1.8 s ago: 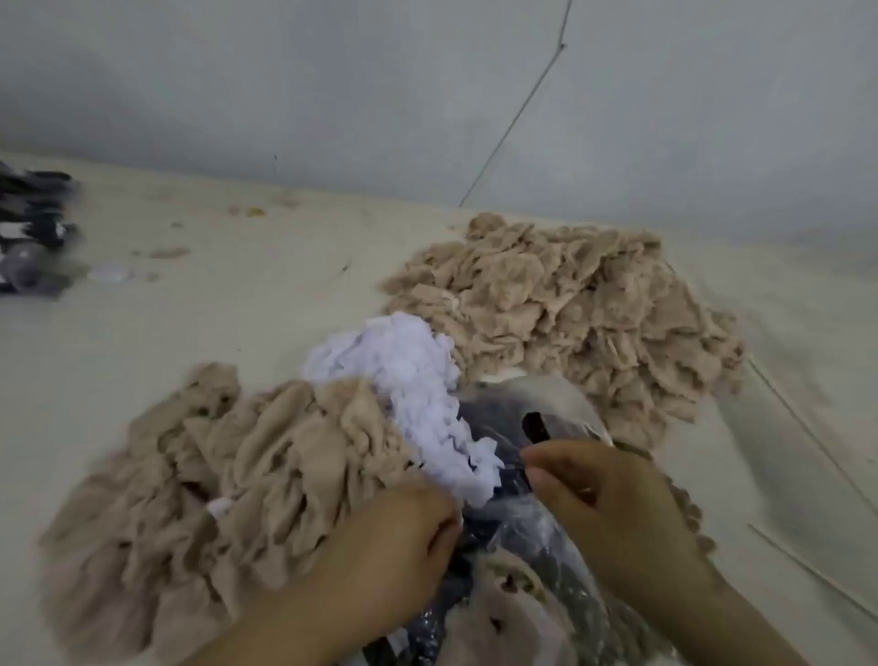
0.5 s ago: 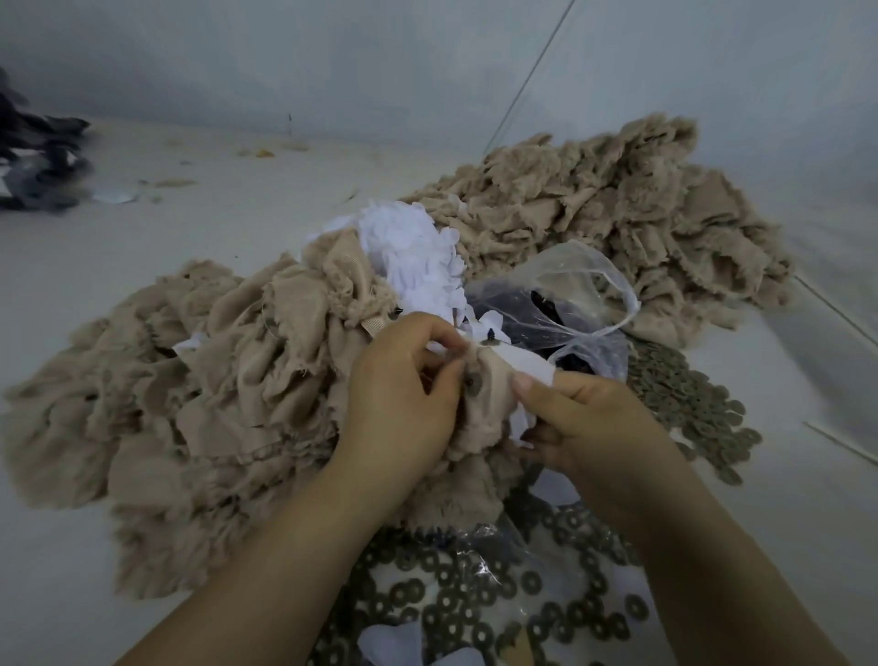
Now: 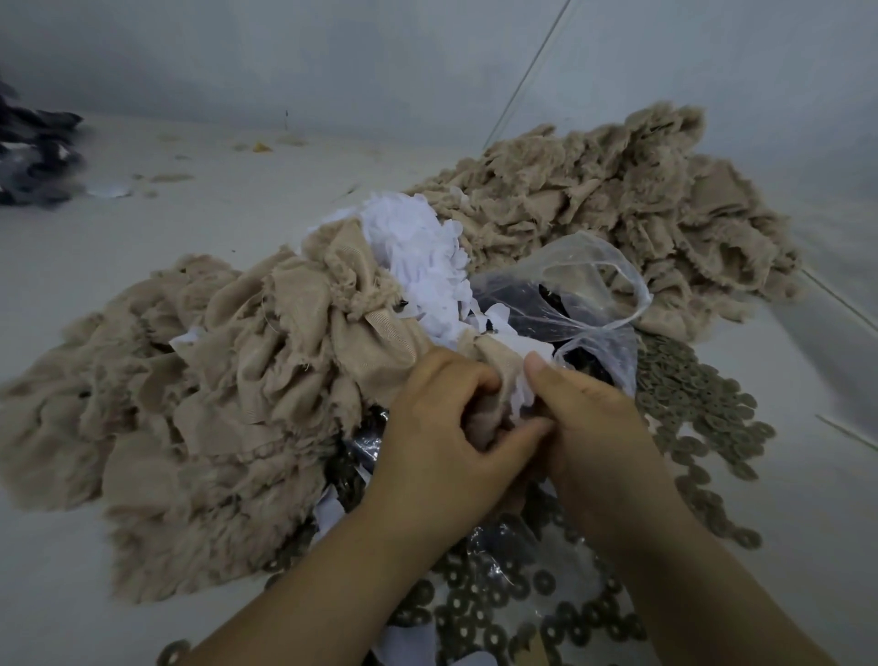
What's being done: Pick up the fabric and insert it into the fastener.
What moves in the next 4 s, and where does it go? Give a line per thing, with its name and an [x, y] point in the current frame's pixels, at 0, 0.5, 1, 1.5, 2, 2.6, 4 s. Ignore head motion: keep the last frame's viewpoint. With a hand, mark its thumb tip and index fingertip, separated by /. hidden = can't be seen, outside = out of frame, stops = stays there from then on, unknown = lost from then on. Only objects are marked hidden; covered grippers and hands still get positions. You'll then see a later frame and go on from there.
beige plush fabric piece with white tab: [494, 405] [501, 439] [505, 437] [502, 436] [497, 435] [485, 440] [485, 443]
left hand: [540, 411]/[497, 398] [480, 369]/[485, 379] [480, 390]/[482, 387] [463, 382]/[476, 381] [485, 383]/[479, 372] [456, 361]/[462, 382] [462, 365]/[470, 403]
right hand: [527, 353]/[496, 394] [507, 378]/[490, 390] [516, 368]/[492, 379] [527, 370]/[486, 352] [519, 359]/[480, 358] [511, 360]/[466, 356] [502, 371]/[447, 382]

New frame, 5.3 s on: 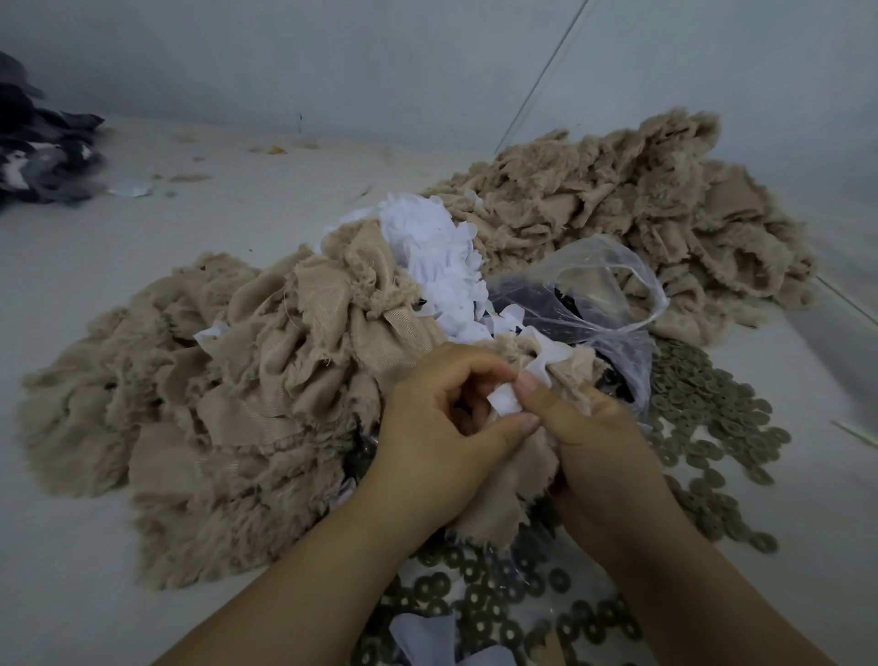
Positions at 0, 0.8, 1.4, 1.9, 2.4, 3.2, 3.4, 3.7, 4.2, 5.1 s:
beige plush fabric piece with white tab: [524, 453] [525, 445] [517, 433] [534, 433] [530, 435] [525, 437] [524, 442] [523, 440] [487, 396] [471, 470]
left hand: [532, 414]/[519, 380] [520, 395]/[502, 392] [502, 374]/[493, 359] [491, 374]/[498, 400] [487, 379]/[499, 397] [503, 374]/[500, 380] [510, 387]/[502, 386] [499, 380]/[490, 392] [447, 321]/[453, 331] [456, 390]/[457, 414]
right hand: [519, 374]/[493, 375] [528, 367]/[495, 382] [519, 377]/[491, 350] [513, 387]/[478, 381] [497, 390]/[457, 383] [509, 379]/[472, 374] [507, 384]/[473, 385] [511, 381]/[477, 380] [569, 356]/[552, 383] [534, 459]/[547, 451]

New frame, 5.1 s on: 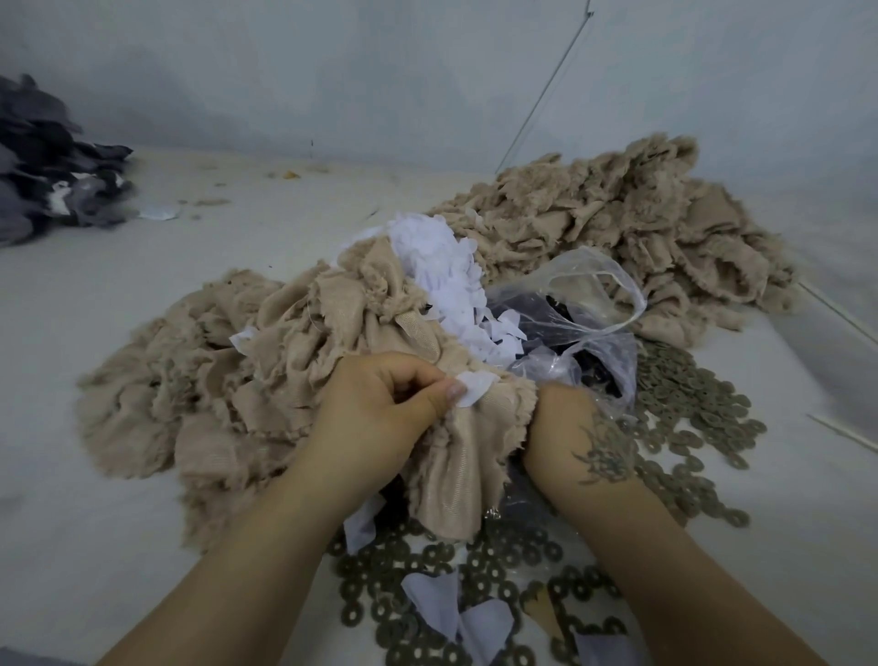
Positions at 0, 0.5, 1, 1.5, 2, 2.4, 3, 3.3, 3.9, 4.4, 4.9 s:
beige plush fabric piece with white tab: [469, 446] [484, 436] [497, 431] stops
left hand: [456, 379]/[457, 399] [470, 374]/[475, 384] [485, 372]/[487, 381] [487, 378]/[489, 395] [487, 379]/[486, 402] [490, 381]/[483, 409] [491, 382]/[482, 371] [476, 362]/[481, 364] [487, 382]/[499, 364] [489, 399]/[489, 367] [470, 378]/[481, 360]
right hand: [529, 448]/[538, 436] [545, 420]/[538, 423] [549, 398]/[547, 401] [492, 395]/[489, 378] [499, 388]/[494, 393] [509, 360]/[546, 432] [512, 366]/[527, 423] [512, 364]/[533, 423] [494, 395]/[519, 425] [495, 388]/[486, 387] [496, 385]/[489, 384]

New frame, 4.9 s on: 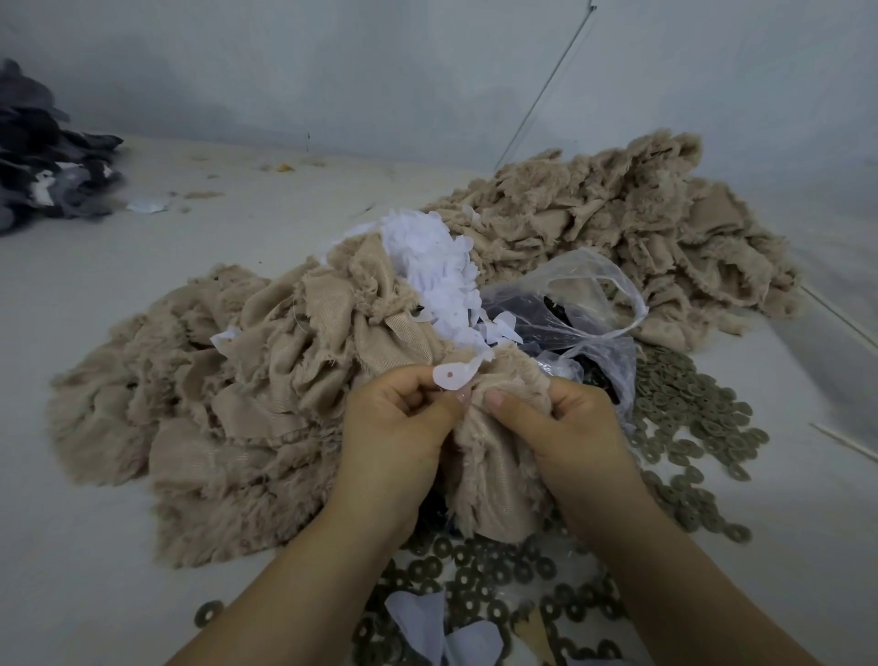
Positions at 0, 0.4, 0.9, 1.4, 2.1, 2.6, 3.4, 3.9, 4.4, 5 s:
left hand: [462, 385]/[473, 366] [459, 379]/[471, 368] [469, 397]/[466, 377] [470, 402]/[465, 378] [474, 403]/[463, 378] [477, 407]/[472, 383] [468, 398]/[460, 377] [466, 404]/[456, 378] stops
right hand: [489, 392]/[481, 391] [495, 389]/[482, 387] [478, 401]/[506, 441] [486, 397]/[480, 401] [485, 396]/[498, 415] [482, 403]/[496, 424] [486, 401]/[500, 419] [482, 398]/[473, 381] [480, 401]/[481, 396] [476, 396]/[458, 380]

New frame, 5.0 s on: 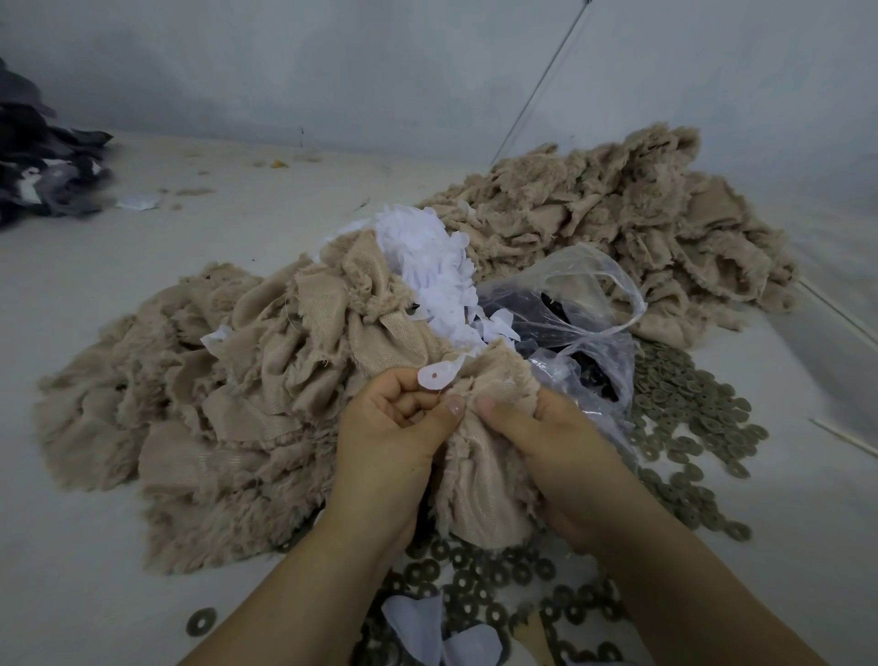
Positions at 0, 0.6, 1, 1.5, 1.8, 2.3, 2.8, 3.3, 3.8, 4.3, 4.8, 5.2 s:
beige plush fabric piece with white tab: [484, 446] [492, 448] [492, 444] [487, 447] [488, 446] [488, 447] [492, 447] [484, 448] [494, 460] stops
left hand: [456, 401]/[451, 377] [476, 407]/[457, 379] [469, 411]/[454, 388] [470, 411]/[454, 393] [470, 406]/[459, 391] [458, 406]/[449, 392] [459, 412]/[459, 396] [431, 372]/[423, 348] [461, 403]/[469, 406] [460, 416]/[471, 405] [454, 422]/[464, 403] [453, 423]/[465, 406]
right hand: [473, 396]/[454, 379] [480, 398]/[455, 391] [483, 388]/[453, 395] [473, 411]/[477, 394] [480, 406]/[477, 394] [479, 404]/[477, 390] [482, 412]/[489, 377] [479, 405]/[477, 381] [470, 411]/[474, 404] [472, 412]/[474, 422] [470, 410]/[468, 406] [482, 397]/[484, 426]

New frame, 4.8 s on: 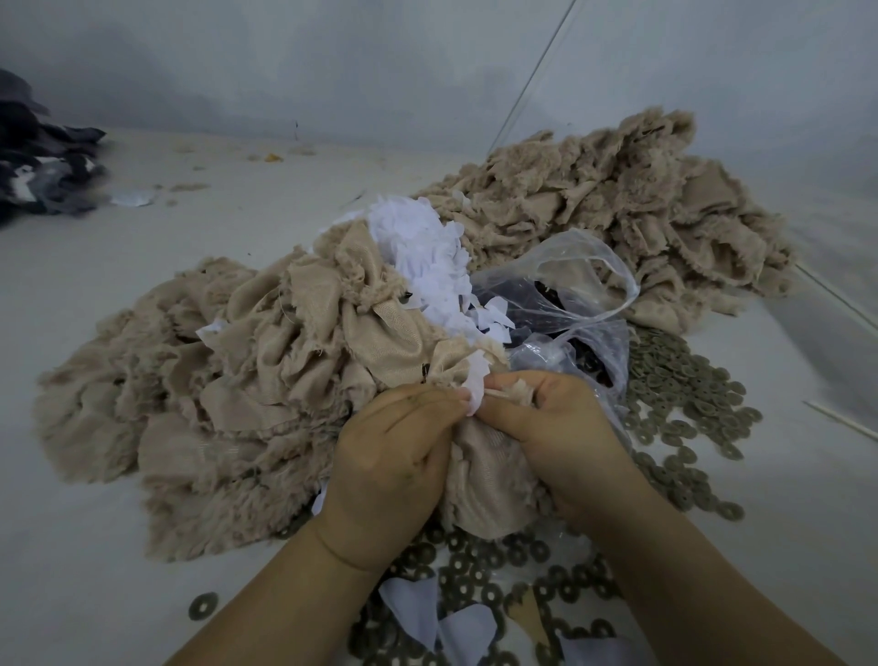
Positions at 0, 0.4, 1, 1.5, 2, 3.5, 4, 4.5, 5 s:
beige plush fabric piece with white tab: [486, 446] [486, 443] [480, 443] [477, 444] [490, 448] [509, 458] [491, 473] [483, 469] [479, 468]
left hand: [448, 409]/[457, 390] [447, 409]/[458, 392] [460, 401]/[459, 395] [457, 394]/[458, 372] [453, 399]/[464, 389] [470, 414]/[479, 402] [473, 412]/[475, 404] [468, 410]/[465, 384] [459, 408]/[459, 405]
right hand: [463, 396]/[461, 392] [476, 383]/[479, 413] [466, 390]/[464, 394] [477, 394]/[494, 332] [474, 390]/[488, 344] [630, 388]/[631, 404] [488, 395]/[477, 379] [471, 420]/[473, 385] [472, 421]/[478, 404]

